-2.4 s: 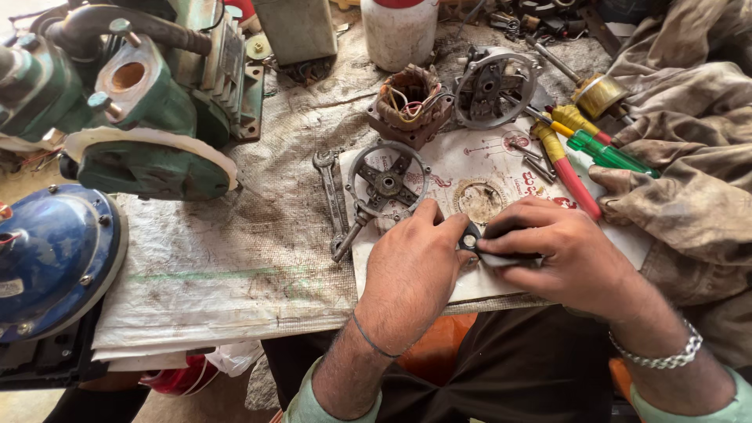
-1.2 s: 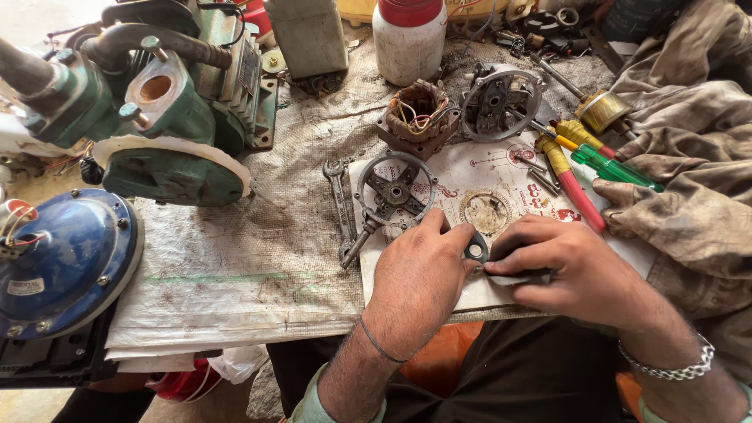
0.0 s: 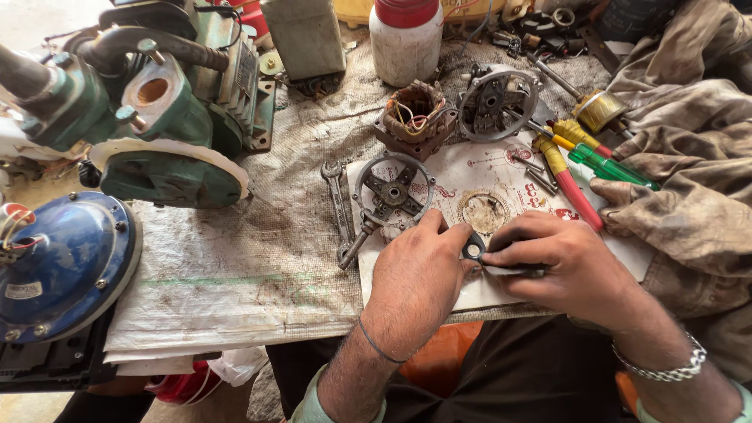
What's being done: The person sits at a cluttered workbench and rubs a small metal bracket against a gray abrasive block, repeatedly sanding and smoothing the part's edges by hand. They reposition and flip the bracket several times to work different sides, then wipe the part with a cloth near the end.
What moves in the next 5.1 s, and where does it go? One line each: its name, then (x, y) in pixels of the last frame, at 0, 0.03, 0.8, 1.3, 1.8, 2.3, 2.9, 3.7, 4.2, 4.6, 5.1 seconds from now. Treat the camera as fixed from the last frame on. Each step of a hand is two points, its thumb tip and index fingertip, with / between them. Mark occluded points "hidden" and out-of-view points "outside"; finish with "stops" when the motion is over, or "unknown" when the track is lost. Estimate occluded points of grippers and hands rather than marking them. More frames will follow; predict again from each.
gray folded abrasive piece: (512, 269) (513, 271) (515, 274) (513, 268) (518, 280) (518, 276) (519, 276) (517, 280) (517, 274) (532, 267) (520, 279)
right hand: (510, 284)/(490, 258) (510, 289)/(489, 263) (511, 292)/(490, 268) (509, 280)/(494, 256) (514, 298)/(490, 276) (515, 293)/(497, 271) (517, 297)/(488, 270) (512, 295)/(491, 270) (512, 294)/(491, 267) (535, 285)/(505, 260) (520, 301)/(494, 265)

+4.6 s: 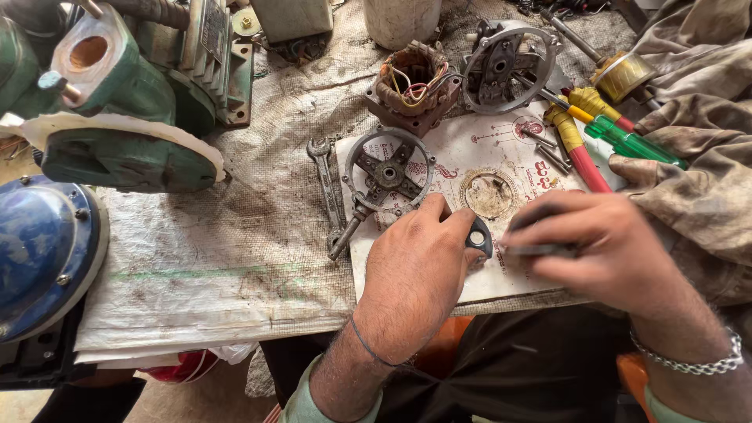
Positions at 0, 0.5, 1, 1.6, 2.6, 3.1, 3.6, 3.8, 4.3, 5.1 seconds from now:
gray folded abrasive piece: (536, 250) (523, 263) (514, 255) (513, 256) (507, 257) (515, 253) (516, 253) (518, 257) stops
right hand: (538, 268)/(507, 243) (522, 285)/(496, 249) (512, 273)/(498, 241) (518, 275)/(498, 242) (519, 268)/(486, 240) (528, 256)/(497, 238) (523, 262)/(491, 241) (526, 269)/(494, 249) (520, 274)/(491, 254) (527, 272)/(494, 250)

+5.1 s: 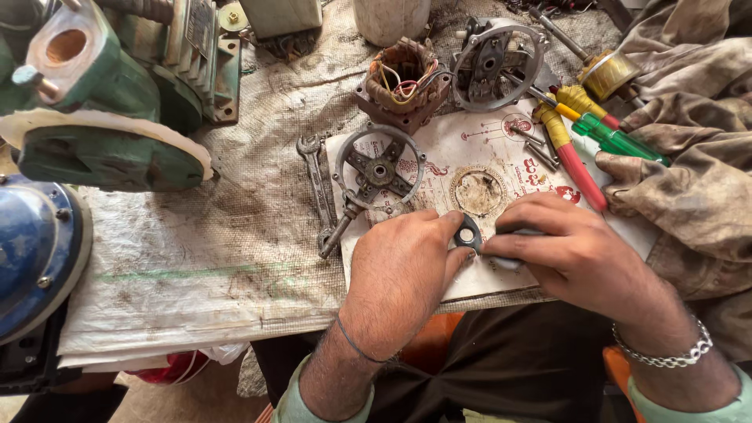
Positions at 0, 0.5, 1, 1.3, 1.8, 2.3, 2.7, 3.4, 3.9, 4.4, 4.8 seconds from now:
gray folded abrasive piece: (510, 254) (524, 242) (525, 217) (520, 215) (500, 256) (501, 251) (501, 251) (491, 253) (490, 246) (487, 251) (491, 242)
left hand: (471, 257)/(455, 228) (469, 257)/(452, 232) (463, 257)/(470, 222) (466, 259)/(465, 222) (455, 247)/(457, 237) (449, 251)/(459, 239) (451, 246)/(458, 241) (446, 252)/(455, 244) (445, 247)/(456, 233) stops
right hand: (517, 267)/(484, 246) (538, 231)/(502, 222) (529, 218)/(510, 194) (516, 226)/(508, 201) (519, 261)/(482, 244) (519, 251)/(485, 233) (520, 251)/(486, 235) (515, 255)/(481, 235) (510, 245)/(481, 228) (508, 255)/(478, 236) (508, 247)/(481, 225)

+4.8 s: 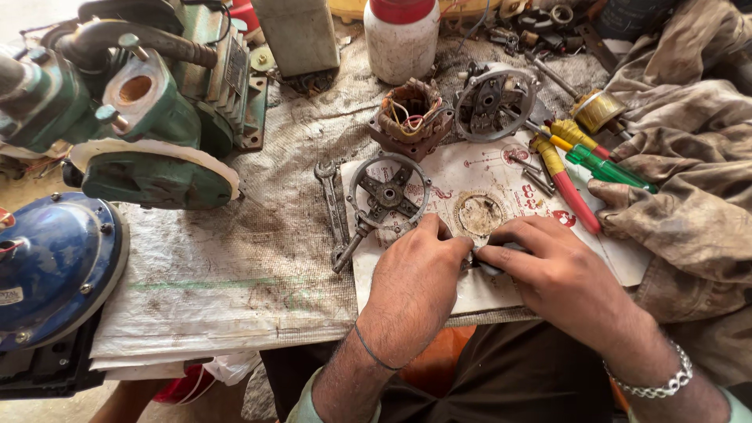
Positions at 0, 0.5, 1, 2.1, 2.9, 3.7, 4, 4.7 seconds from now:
left hand: (449, 265)/(463, 251) (452, 267)/(462, 250) (453, 267)/(463, 254) (454, 267)/(464, 252) (467, 270)/(461, 251) (464, 280)/(447, 270) (471, 270)/(451, 274) (461, 280)/(463, 276)
right hand: (512, 268)/(484, 247) (511, 270)/(487, 251) (508, 275)/(483, 262) (513, 265)/(491, 247) stops

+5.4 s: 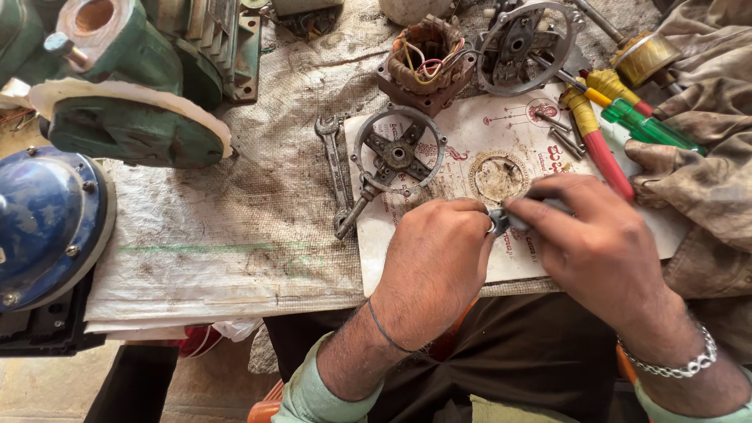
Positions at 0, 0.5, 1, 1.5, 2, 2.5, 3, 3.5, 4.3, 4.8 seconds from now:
small dark metal bracket with a hole: (495, 222) (495, 221) (491, 225) (477, 225) (481, 228) (476, 228) (478, 227) (479, 226) (472, 227) (471, 228)
gray folded abrasive piece: (525, 219) (526, 218) (535, 215) (512, 234) (506, 236) (507, 243) (507, 245) (504, 241) (502, 247) (503, 240)
left hand: (493, 237)/(484, 237) (489, 238)/(479, 241) (487, 240)/(484, 220) (473, 243)/(455, 244) (482, 253)/(460, 244) (479, 255)/(457, 243) (480, 253)/(460, 240) (476, 246)/(464, 238) (472, 244)/(460, 235) (475, 245)/(462, 231)
right hand: (541, 226)/(515, 201) (543, 225)/(514, 199) (547, 219)/(523, 196) (529, 230)/(501, 215) (535, 242)/(509, 216) (521, 242)/(489, 225) (524, 249)/(489, 229) (521, 247)/(487, 227) (518, 252)/(484, 230) (526, 242)/(491, 218)

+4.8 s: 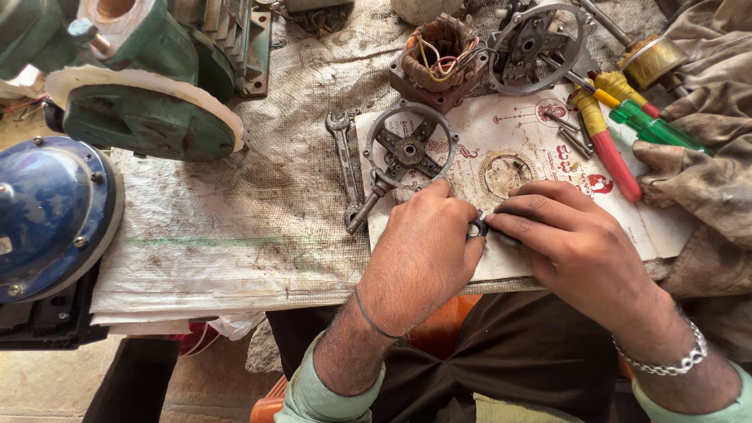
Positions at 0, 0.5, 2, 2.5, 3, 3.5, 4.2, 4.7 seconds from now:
right hand: (530, 242)/(496, 217) (527, 245)/(493, 220) (531, 232)/(504, 210) (527, 241)/(495, 218) (522, 252)/(487, 221) (516, 254)/(486, 225) (520, 254)/(483, 231) (522, 252)/(487, 233)

